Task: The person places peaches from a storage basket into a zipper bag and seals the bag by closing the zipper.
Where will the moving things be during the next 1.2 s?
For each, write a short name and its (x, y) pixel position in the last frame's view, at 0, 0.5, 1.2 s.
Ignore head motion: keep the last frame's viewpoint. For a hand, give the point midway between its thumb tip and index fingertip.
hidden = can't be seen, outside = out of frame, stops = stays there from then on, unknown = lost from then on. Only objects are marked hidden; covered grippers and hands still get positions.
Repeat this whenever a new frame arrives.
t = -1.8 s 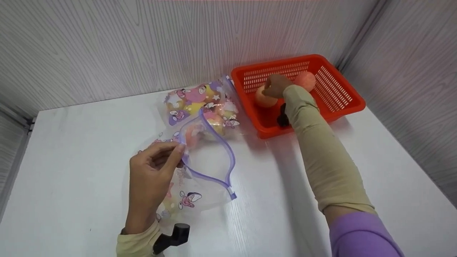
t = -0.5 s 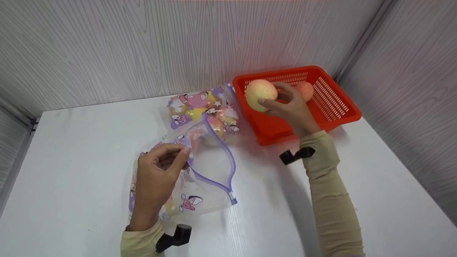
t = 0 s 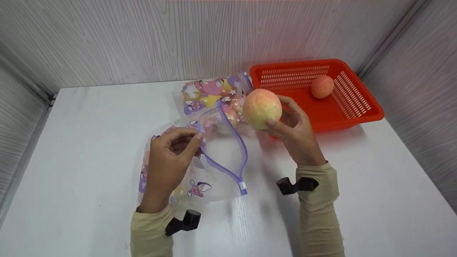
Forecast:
yellow-pink peach: (262, 109) (251, 121) (240, 132)
right hand: (266, 105) (254, 116) (241, 126)

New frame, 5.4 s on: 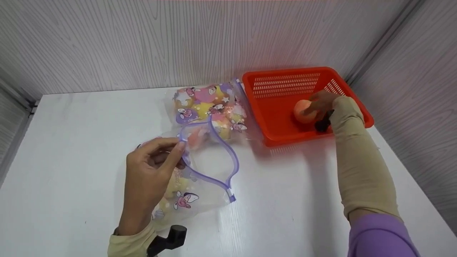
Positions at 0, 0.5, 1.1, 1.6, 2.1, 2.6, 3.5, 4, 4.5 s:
pink-orange peach: (305, 111) (301, 95) (280, 99) (258, 119) (239, 136) (211, 162) (205, 180) (200, 164) (207, 146)
clear cartoon-print bag with purple zipper: (183, 178) (184, 177) (184, 180) (183, 179) (183, 179) (182, 179) (181, 179) (186, 175) (202, 172)
left hand: (182, 142) (183, 142) (186, 142) (188, 143) (188, 142) (188, 142) (187, 140) (170, 135) (176, 141)
right hand: (303, 103) (299, 88) (285, 93) (263, 115) (241, 131) (239, 132) (214, 180) (218, 156) (234, 130)

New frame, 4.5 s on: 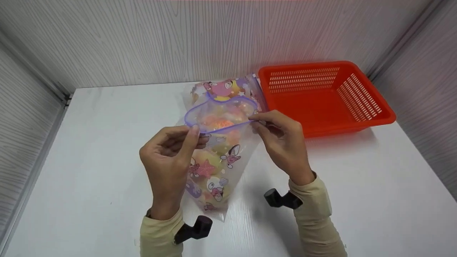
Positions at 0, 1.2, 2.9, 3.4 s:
pink-orange peach: (222, 133) (235, 135) (232, 144) hidden
clear cartoon-print bag with purple zipper: (216, 157) (233, 147) (235, 147) (229, 148)
left hand: (193, 127) (189, 117) (204, 115) (294, 115)
right hand: (248, 119) (278, 111) (299, 108) (301, 109)

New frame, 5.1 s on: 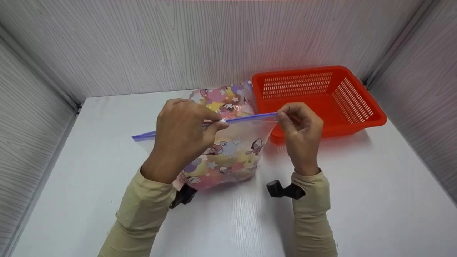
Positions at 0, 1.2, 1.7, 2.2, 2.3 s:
left hand: (221, 118) (159, 126) (150, 128) stops
right hand: (276, 109) (283, 107) (283, 107) (277, 88) (250, 94)

